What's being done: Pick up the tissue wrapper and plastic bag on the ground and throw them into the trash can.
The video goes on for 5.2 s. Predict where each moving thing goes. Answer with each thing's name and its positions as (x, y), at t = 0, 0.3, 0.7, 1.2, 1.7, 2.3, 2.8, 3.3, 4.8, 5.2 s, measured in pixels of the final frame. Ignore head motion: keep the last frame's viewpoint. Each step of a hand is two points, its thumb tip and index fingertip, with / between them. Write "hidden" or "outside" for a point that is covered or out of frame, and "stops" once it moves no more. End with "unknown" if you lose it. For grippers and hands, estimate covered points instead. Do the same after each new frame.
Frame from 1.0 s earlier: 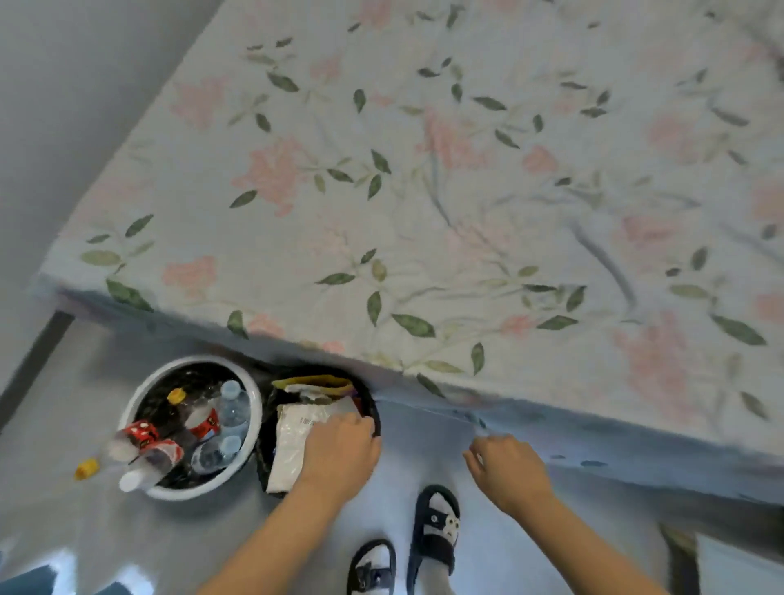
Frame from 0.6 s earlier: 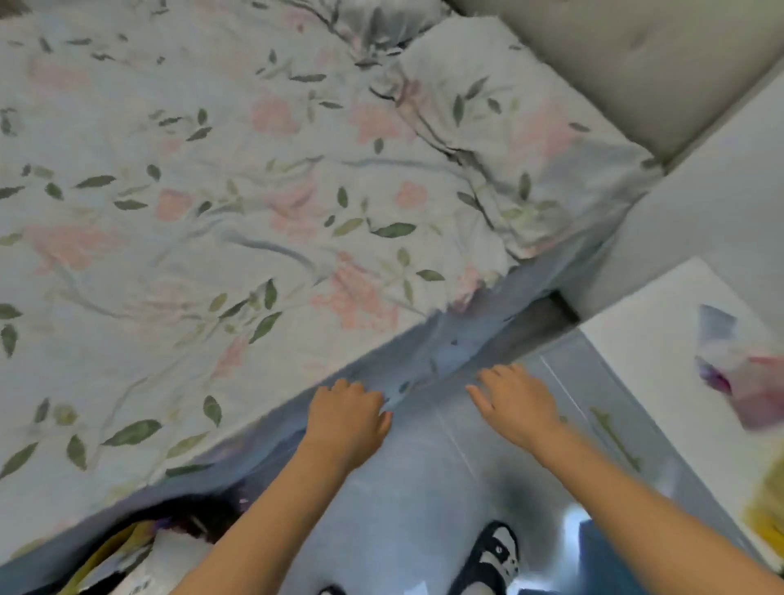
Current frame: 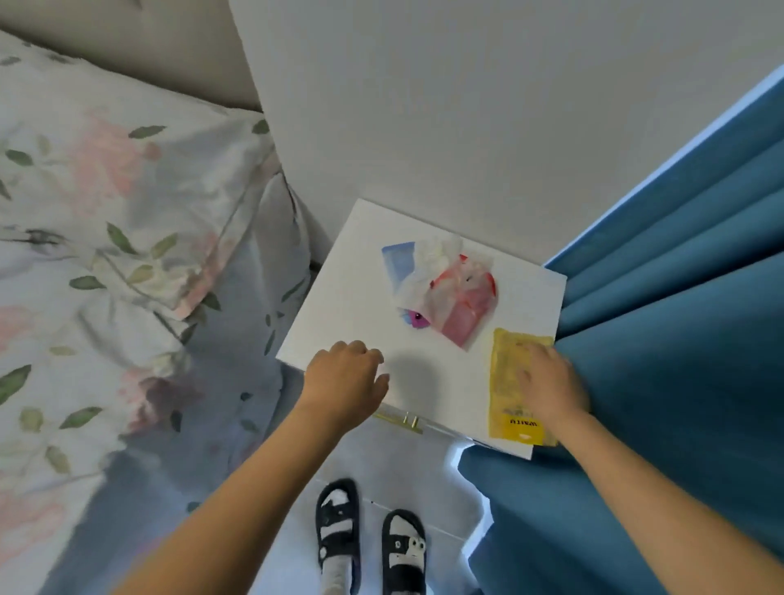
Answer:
yellow plastic pouch: (519, 386) (517, 389) (519, 395) (509, 397) (506, 407) (504, 404) (505, 405) (499, 406) outside outside
bunch of pink, white and blue plastic wrappers: (441, 288) (441, 288) (441, 288) (443, 283) (463, 300) (461, 300) (464, 299) (454, 288) outside outside
left hand: (388, 367)/(380, 352) (455, 359)/(446, 352) (439, 337)/(429, 337) (461, 277)/(416, 272) (460, 299)/(443, 299) (462, 302)/(415, 275) (458, 302)/(443, 304) (458, 295)/(440, 300) outside outside
right hand: (519, 367)/(525, 356) (524, 376)/(565, 380) (523, 394)/(542, 408) (515, 397)/(530, 409) (514, 407)/(525, 412) (508, 405)/(522, 406) (509, 409)/(522, 408) (505, 411)/(517, 413) outside outside

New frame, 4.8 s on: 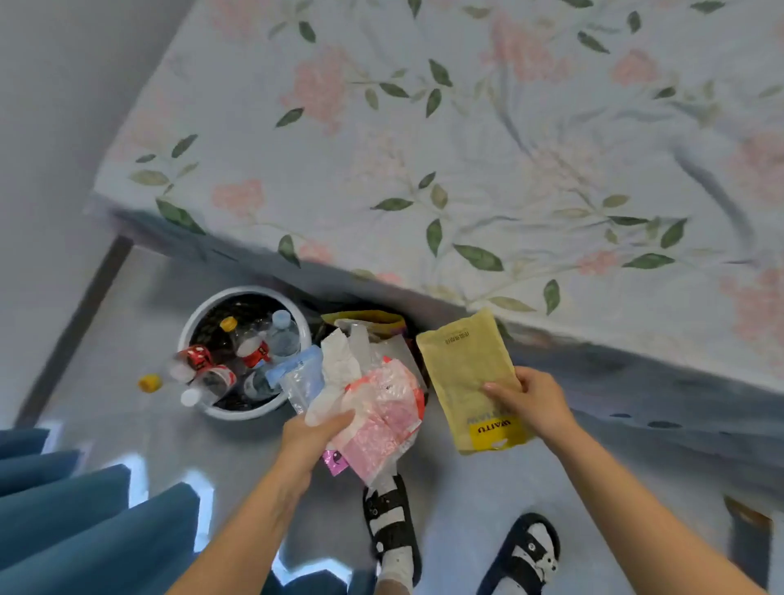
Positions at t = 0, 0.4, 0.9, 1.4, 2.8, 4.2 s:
yellow plastic pouch: (472, 382) (393, 361) (375, 374) (361, 362) stops
bunch of pink, white and blue plastic wrappers: (355, 399) (358, 370) (345, 374) stops
translucent white plastic wrapper: hidden hidden hidden hidden outside (340, 383)
left hand: (356, 419)/(345, 412) (367, 376)/(356, 374) (357, 378)/(337, 381) (357, 392)/(344, 388) outside (289, 425)/(295, 422)
right hand: (482, 386)/(494, 394) (408, 364)/(415, 368) (373, 372)/(387, 366) (413, 392)/(422, 385) outside (339, 385)/(357, 385)

